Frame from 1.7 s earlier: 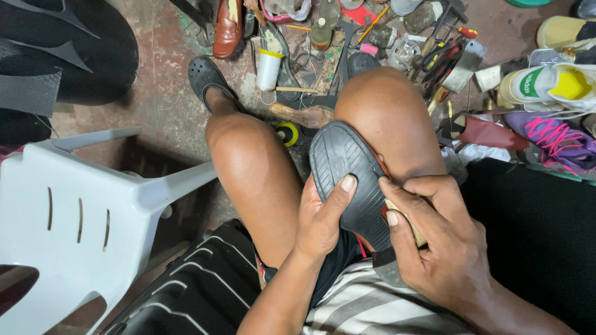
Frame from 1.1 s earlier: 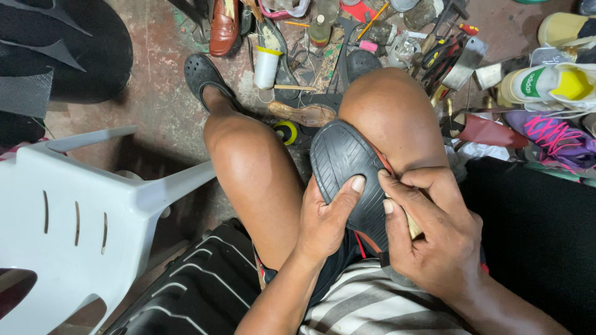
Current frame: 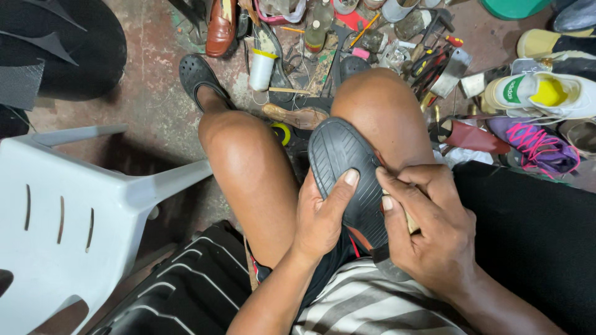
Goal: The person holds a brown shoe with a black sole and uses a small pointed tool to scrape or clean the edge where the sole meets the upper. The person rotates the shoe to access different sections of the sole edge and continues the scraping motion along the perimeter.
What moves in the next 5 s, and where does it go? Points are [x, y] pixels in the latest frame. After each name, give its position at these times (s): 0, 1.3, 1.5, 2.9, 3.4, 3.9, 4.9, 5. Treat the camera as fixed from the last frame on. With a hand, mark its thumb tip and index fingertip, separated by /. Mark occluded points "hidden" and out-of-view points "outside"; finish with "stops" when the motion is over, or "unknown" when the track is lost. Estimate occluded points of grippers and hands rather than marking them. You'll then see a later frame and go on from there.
brown shoe with black sole: [357, 195] [352, 193] [351, 193] [353, 197] [352, 197] [352, 198] [338, 198] [336, 198]
small pointed tool with wooden handle: [399, 207] [393, 207] [391, 205] [392, 196] [414, 196] [401, 178] [378, 157] [376, 157]
left hand: [349, 178]/[352, 158] [344, 173]/[350, 154] [344, 175]/[349, 156] [345, 179]/[348, 158] [335, 179]/[345, 156] [342, 187]/[346, 159] [324, 188]/[330, 161] [322, 187]/[327, 160]
right hand: [389, 198]/[383, 173] [381, 201]/[377, 174] [381, 197]/[375, 172] [381, 193]/[374, 165] [414, 194]/[400, 165] [375, 176]/[387, 138] [347, 166]/[357, 128] [347, 163]/[355, 128]

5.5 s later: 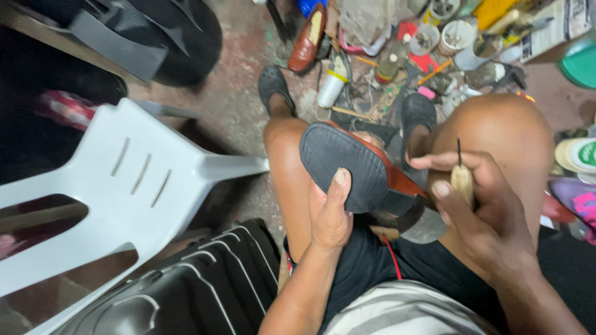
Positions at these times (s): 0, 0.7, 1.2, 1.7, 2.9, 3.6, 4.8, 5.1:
brown shoe with black sole: [361, 177] [354, 157] [416, 163] [424, 161] [386, 121] [382, 122] [377, 121] [378, 129]
small pointed tool with wooden handle: [461, 180] [492, 186] [559, 140] [541, 97] [462, 184] [435, 210] [416, 206] [430, 206]
left hand: [343, 170]/[349, 143] [312, 164]/[326, 134] [286, 149]/[322, 156] [412, 164]/[436, 133] [374, 103]/[376, 89] [362, 106]/[361, 100] [357, 108]/[356, 96] [359, 111]/[356, 97]
right hand: [440, 190]/[439, 166] [426, 202]/[481, 161] [491, 178]/[526, 118] [489, 134]/[496, 86] [443, 183]/[452, 154] [414, 207]/[417, 184] [401, 194]/[400, 177] [417, 205]/[417, 182]

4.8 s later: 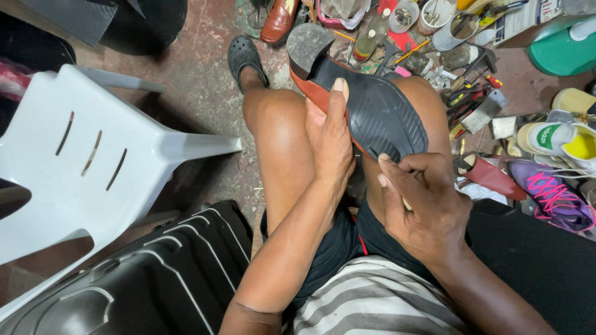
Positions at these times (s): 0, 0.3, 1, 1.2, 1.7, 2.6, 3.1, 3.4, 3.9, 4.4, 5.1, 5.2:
brown shoe with black sole: [359, 102] [361, 110] [334, 126] [340, 118] [381, 119] [408, 192] [367, 189] [321, 202] [302, 198] [306, 198] [311, 197] [312, 197]
small pointed tool with wooden handle: [399, 191] [412, 191] [440, 159] [436, 154] [530, 112] [449, 62] [434, 177] [395, 200] [360, 204] [345, 212] [348, 221] [347, 218]
left hand: [338, 87]/[337, 74] [340, 90]/[338, 75] [308, 101]/[323, 86] [312, 103]/[315, 79] [323, 132]/[338, 142] [417, 179]/[415, 172] [364, 180]/[362, 171] [305, 192]/[311, 183] [286, 188]/[287, 170] [303, 191]/[295, 163] [309, 190]/[299, 162] [311, 190]/[303, 164]
right hand: [383, 179]/[383, 161] [398, 190]/[400, 166] [424, 156]/[423, 140] [411, 155]/[423, 141] [496, 116]/[515, 99] [425, 68]/[416, 72] [427, 185]/[428, 155] [390, 207]/[384, 178] [350, 210]/[345, 184] [337, 213]/[329, 187] stops

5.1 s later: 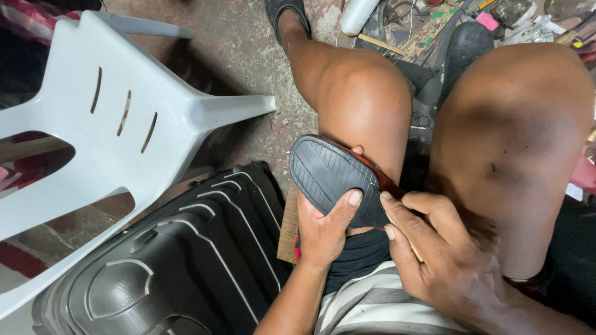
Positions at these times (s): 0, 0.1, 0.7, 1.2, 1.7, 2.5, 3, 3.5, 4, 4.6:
brown shoe with black sole: [359, 198] [360, 197] [356, 192] [440, 205] [474, 189] [479, 185] [474, 180] [460, 183] stops
small pointed tool with wooden handle: [403, 233] [402, 230] [387, 211] [532, 214] [521, 233] [527, 235] [527, 237] [505, 223] [497, 234] [495, 222]
left hand: [359, 191]/[346, 155] [360, 191]/[351, 156] [359, 189]/[358, 158] [434, 195]/[440, 154] [483, 167]/[483, 136] [489, 164]/[478, 135] [479, 165]/[478, 140] [466, 165]/[479, 141] stops
right hand: [390, 228]/[386, 197] [388, 223]/[386, 195] [376, 205]/[371, 178] [530, 217]/[536, 179] [513, 235]/[519, 199] [513, 230]/[523, 192] [507, 221]/[524, 183] [491, 220]/[502, 184] [494, 232]/[496, 196] [487, 220]/[496, 182]

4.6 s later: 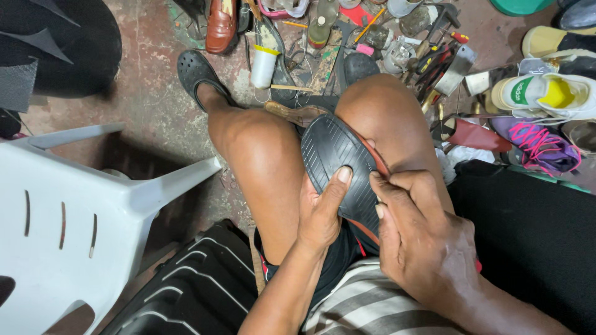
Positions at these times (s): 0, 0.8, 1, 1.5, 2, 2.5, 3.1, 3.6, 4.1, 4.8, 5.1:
brown shoe with black sole: [354, 186] [353, 190] [353, 190] [356, 189] [345, 189] [346, 190] [352, 190] [353, 196] [352, 197] stops
small pointed tool with wooden handle: [386, 212] [392, 224] [387, 210] [387, 208] [386, 204] [390, 211] [393, 209] [397, 196] [420, 196] [380, 179] [399, 170]
left hand: [347, 171]/[359, 146] [344, 176]/[356, 146] [346, 173]/[353, 145] [349, 172]/[361, 146] [338, 172]/[345, 145] [339, 171]/[348, 144] [347, 173]/[361, 149] [338, 173]/[356, 148] [337, 183]/[349, 149] [339, 185]/[338, 154] [337, 185]/[342, 154]
right hand: [381, 212]/[375, 178] [389, 225]/[381, 191] [388, 218]/[379, 183] [381, 207]/[376, 174] [386, 202]/[374, 170] [387, 209]/[376, 174] [378, 201]/[371, 166] [398, 197]/[379, 170] [399, 203]/[410, 168] [377, 187]/[372, 156] [384, 183]/[382, 148]

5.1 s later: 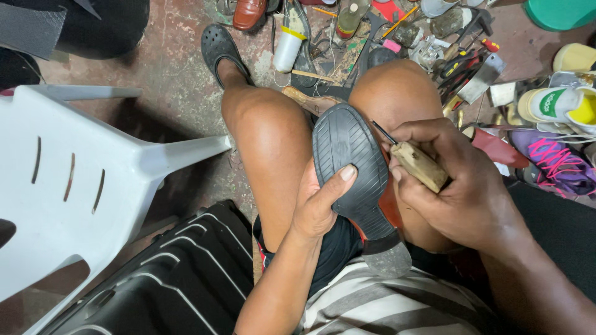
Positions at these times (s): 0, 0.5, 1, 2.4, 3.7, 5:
small pointed tool with wooden handle: [415, 162] [436, 174] [414, 212] [394, 191] stops
right hand: [398, 174]/[401, 138] [418, 179]/[421, 149] [401, 210]/[401, 177] [380, 188]/[380, 156] [380, 189]/[377, 155] [382, 193]/[379, 159]

